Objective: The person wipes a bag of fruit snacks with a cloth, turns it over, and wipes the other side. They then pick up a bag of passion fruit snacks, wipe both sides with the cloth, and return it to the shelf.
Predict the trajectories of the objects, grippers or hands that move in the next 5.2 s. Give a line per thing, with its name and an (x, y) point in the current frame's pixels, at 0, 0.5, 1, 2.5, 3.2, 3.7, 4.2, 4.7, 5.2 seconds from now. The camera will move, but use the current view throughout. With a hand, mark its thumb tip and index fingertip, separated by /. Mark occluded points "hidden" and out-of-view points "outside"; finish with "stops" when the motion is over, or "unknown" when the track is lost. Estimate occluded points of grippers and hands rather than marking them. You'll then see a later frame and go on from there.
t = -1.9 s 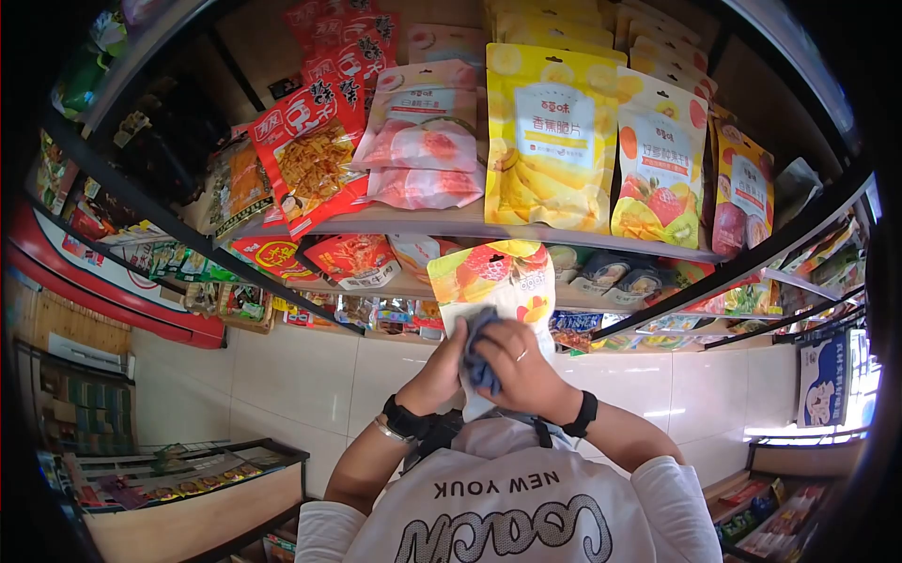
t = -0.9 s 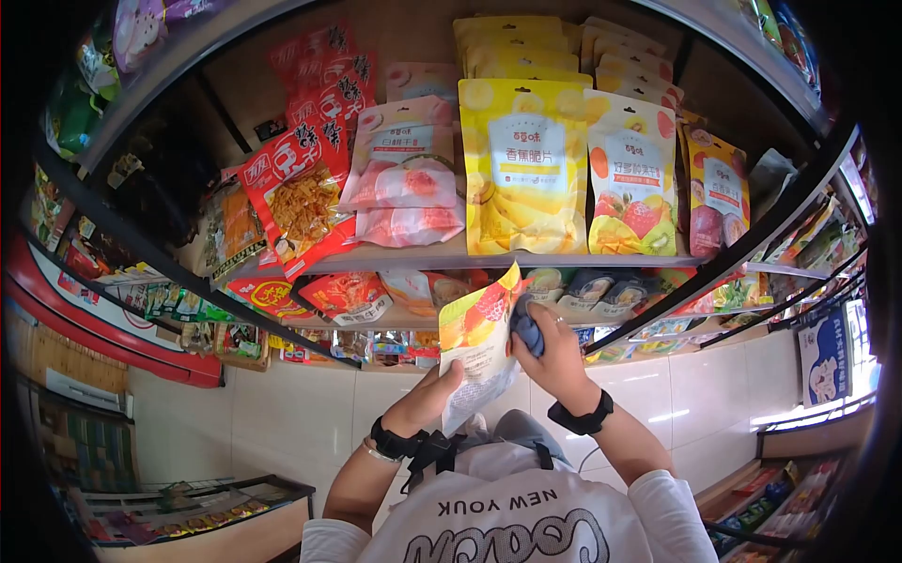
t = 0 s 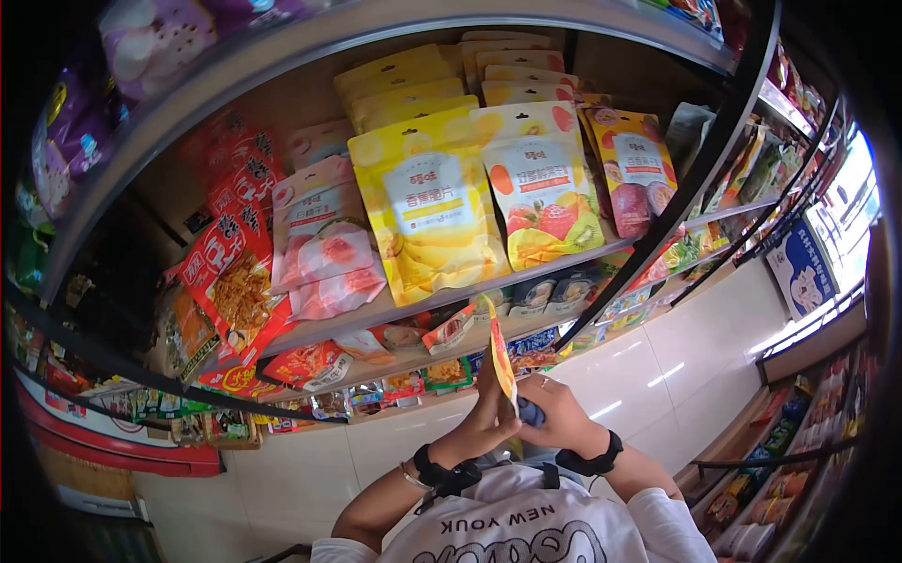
white mixed dried fruit snack bag: (503, 369) (579, 326) (559, 181) (558, 171) (551, 177) stops
orange passion fruit snack bag: (634, 170) (634, 170) (634, 170) (634, 170) (634, 170) (636, 167) (634, 158) (643, 140) (607, 198)
blue-gray cloth: (530, 411) (641, 359) (629, 237) (630, 231) (712, 217) (685, 210) (692, 211) (712, 220) (677, 233)
left hand: (517, 421)/(501, 364) (529, 381)/(520, 333) (532, 242)/(511, 222) (560, 222)/(546, 185) (628, 206)/(620, 177) (630, 190)/(615, 161) (633, 170)/(623, 166) (640, 157)/(623, 144) (595, 216)/(573, 194)
right hand: (513, 427)/(514, 396) (610, 365)/(611, 339) (604, 244)/(618, 223) (623, 240)/(632, 219) (704, 213)/(711, 205) (679, 210)/(682, 204) (685, 204)/(686, 199) (702, 213)/(711, 203) (662, 227)/(667, 214)

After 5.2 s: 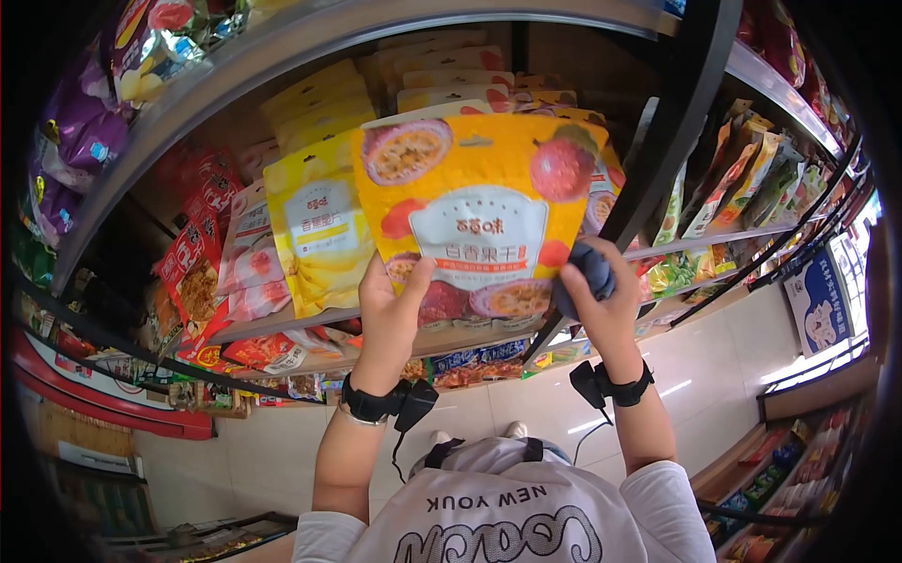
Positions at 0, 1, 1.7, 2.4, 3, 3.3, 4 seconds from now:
orange passion fruit snack bag: (476, 229) (462, 355) (469, 335) (448, 368) (431, 362) (431, 359) (439, 329)
blue-gray cloth: (585, 276) (477, 358) (431, 378) (495, 337) (523, 357) (517, 375) (450, 383)
left hand: (429, 258)/(418, 228) (434, 359)/(462, 342) (439, 373)/(453, 345) (422, 378)/(442, 352) (388, 366)/(409, 343) (379, 362)/(406, 342) (401, 363)/(439, 357)
right hand: (561, 268)/(577, 249) (481, 374)/(475, 331) (447, 394)/(419, 356) (491, 357)/(484, 307) (514, 346)/(515, 322) (490, 362)/(494, 350) (456, 407)/(442, 362)

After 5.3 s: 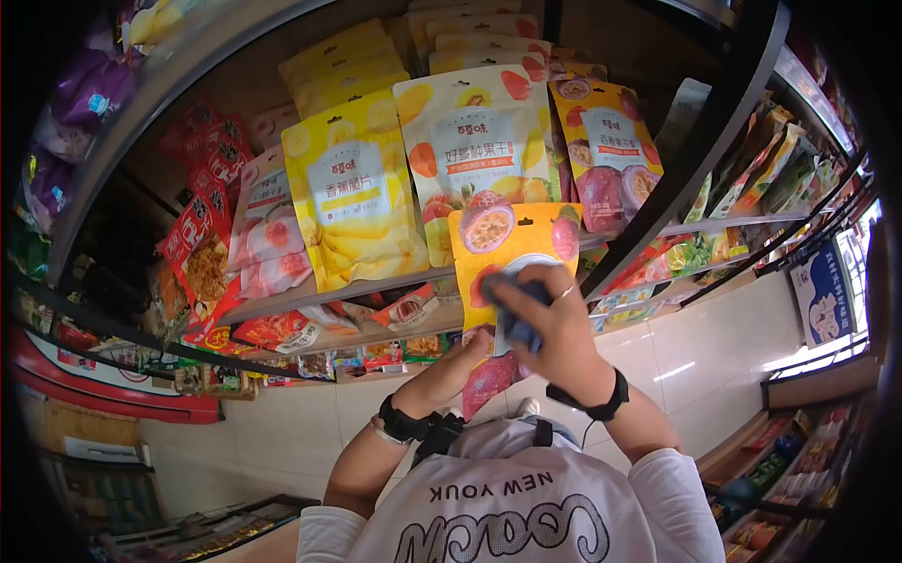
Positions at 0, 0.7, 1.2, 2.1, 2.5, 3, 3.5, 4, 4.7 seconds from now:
orange passion fruit snack bag: (513, 293) (496, 282) (477, 268) (477, 285) (483, 292) (469, 285) (455, 279) (432, 278) (383, 302)
blue-gray cloth: (516, 310) (489, 356) (490, 366) (503, 376) (511, 371) (529, 366) (514, 369) (480, 384) (420, 391)
left hand: (482, 328)/(512, 325) (448, 315)/(490, 305) (418, 298)/(485, 285) (415, 315)/(477, 304) (413, 322)/(473, 308) unknown
right hand: (513, 340)/(492, 292) (496, 375)/(468, 329) (496, 382)/(474, 346) (505, 388)/(483, 364) (513, 386)/(494, 360) (527, 373)/(517, 338) (514, 382)/(495, 353) (482, 394)/(458, 363) (434, 395)/(400, 365)

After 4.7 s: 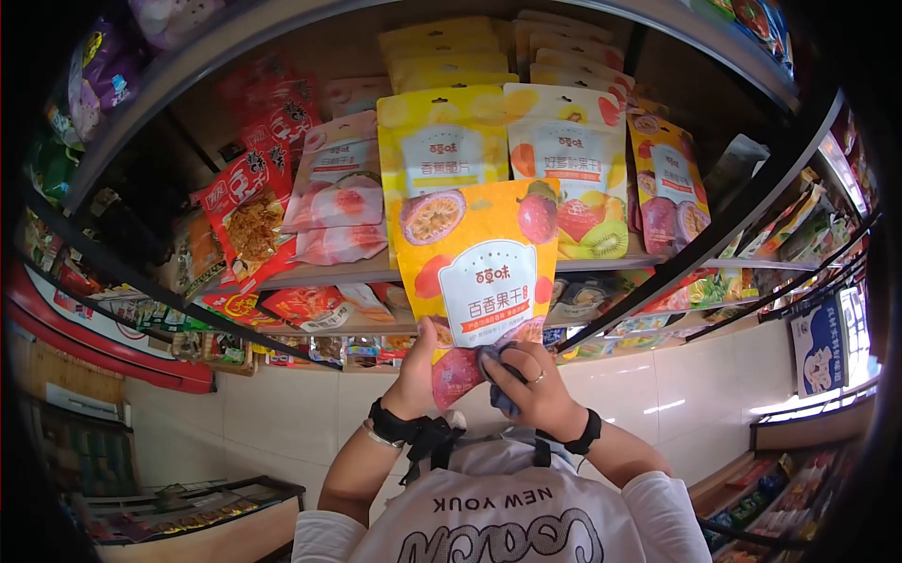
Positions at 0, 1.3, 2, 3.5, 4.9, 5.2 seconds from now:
orange passion fruit snack bag: (482, 284) (435, 322) (407, 318) (435, 339) (430, 349) (430, 350)
blue-gray cloth: (500, 377) (439, 388) (437, 388) (445, 362) (446, 356) (448, 350)
left hand: (419, 315)/(478, 305) (379, 345)/(422, 342) (350, 340)/(398, 328) (401, 361)/(430, 361) (410, 355)/(425, 336) (412, 355)/(427, 336)
right hand: (508, 384)/(490, 349) (446, 410)/(418, 374) (444, 403)/(418, 367) (448, 377)/(427, 332) (447, 378)/(421, 334) (451, 368)/(432, 324)

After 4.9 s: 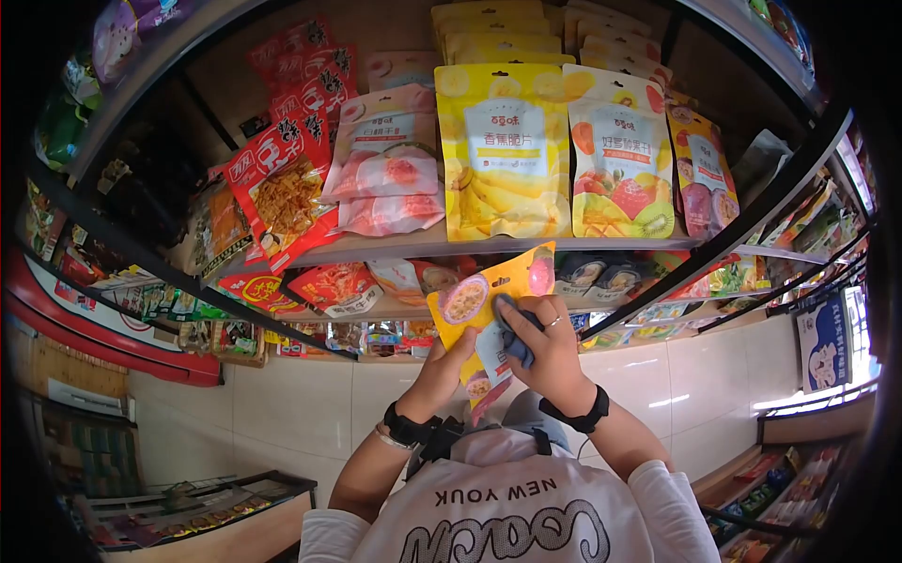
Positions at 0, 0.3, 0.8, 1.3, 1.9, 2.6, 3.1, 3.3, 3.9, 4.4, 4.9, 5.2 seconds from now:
orange passion fruit snack bag: (490, 327) (491, 327) (507, 306) (494, 325) (485, 331) (495, 318) (501, 320) (509, 313) (503, 313) (489, 308) (491, 313) (485, 304)
blue-gray cloth: (517, 331) (519, 325) (490, 350) (541, 298) (559, 315) (581, 302) (519, 334) (500, 360) (500, 367) (541, 327) (513, 359) (499, 380)
left hand: (471, 332)/(483, 314) (474, 332)/(485, 313) (485, 344)/(493, 318) (473, 339)/(482, 315) (451, 333)/(462, 314) (471, 357)/(482, 340) (479, 357)/(496, 340) (482, 361)/(502, 347) (469, 348)/(487, 331) (458, 343)/(486, 328) (448, 339)/(481, 330) (440, 336)/(470, 319)
right hand: (513, 356)/(496, 307) (518, 345)/(506, 295) (500, 359)/(474, 317) (538, 317)/(534, 270) (538, 314)/(553, 285) (572, 286)/(587, 264) (522, 344)/(512, 301) (506, 362)/(490, 323) (509, 381)/(498, 342) (540, 331)/(542, 301) (509, 366)/(519, 336) (506, 387)/(496, 364)

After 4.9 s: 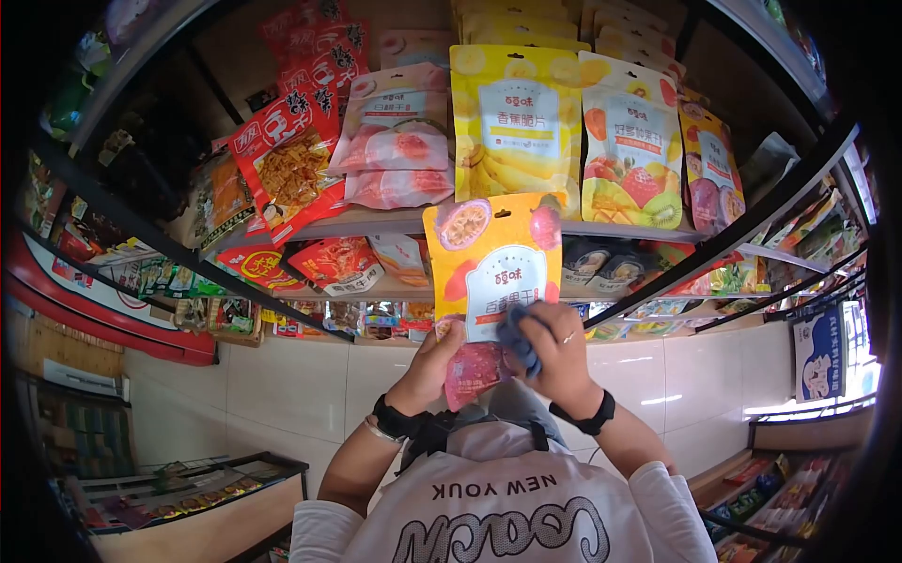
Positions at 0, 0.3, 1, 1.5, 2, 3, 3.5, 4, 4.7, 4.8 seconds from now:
orange passion fruit snack bag: (498, 291) (492, 282) (483, 272) (475, 262) (474, 275) (469, 292) (463, 287) (493, 301) (510, 326) (505, 329)
blue-gray cloth: (519, 339) (504, 361) (486, 375) (485, 386) (584, 297) (510, 372) (505, 339) (501, 349) (501, 326) (517, 298)
left hand: (453, 316)/(487, 309) (446, 313)/(477, 297) (443, 310)/(478, 289) (431, 304)/(478, 289) (421, 312)/(450, 292) (501, 392)/(484, 313) (439, 318)/(473, 306) (478, 335)/(488, 309) (490, 341)/(500, 325) (494, 341)/(504, 329)
right hand: (514, 347)/(526, 316) (510, 369)/(501, 344) (499, 390)/(481, 367) (498, 393)/(476, 371) (570, 300)/(581, 276) (492, 364)/(500, 355) (501, 348)/(490, 321) (499, 356)/(490, 333) (503, 330)/(495, 301) (512, 317)/(507, 284)

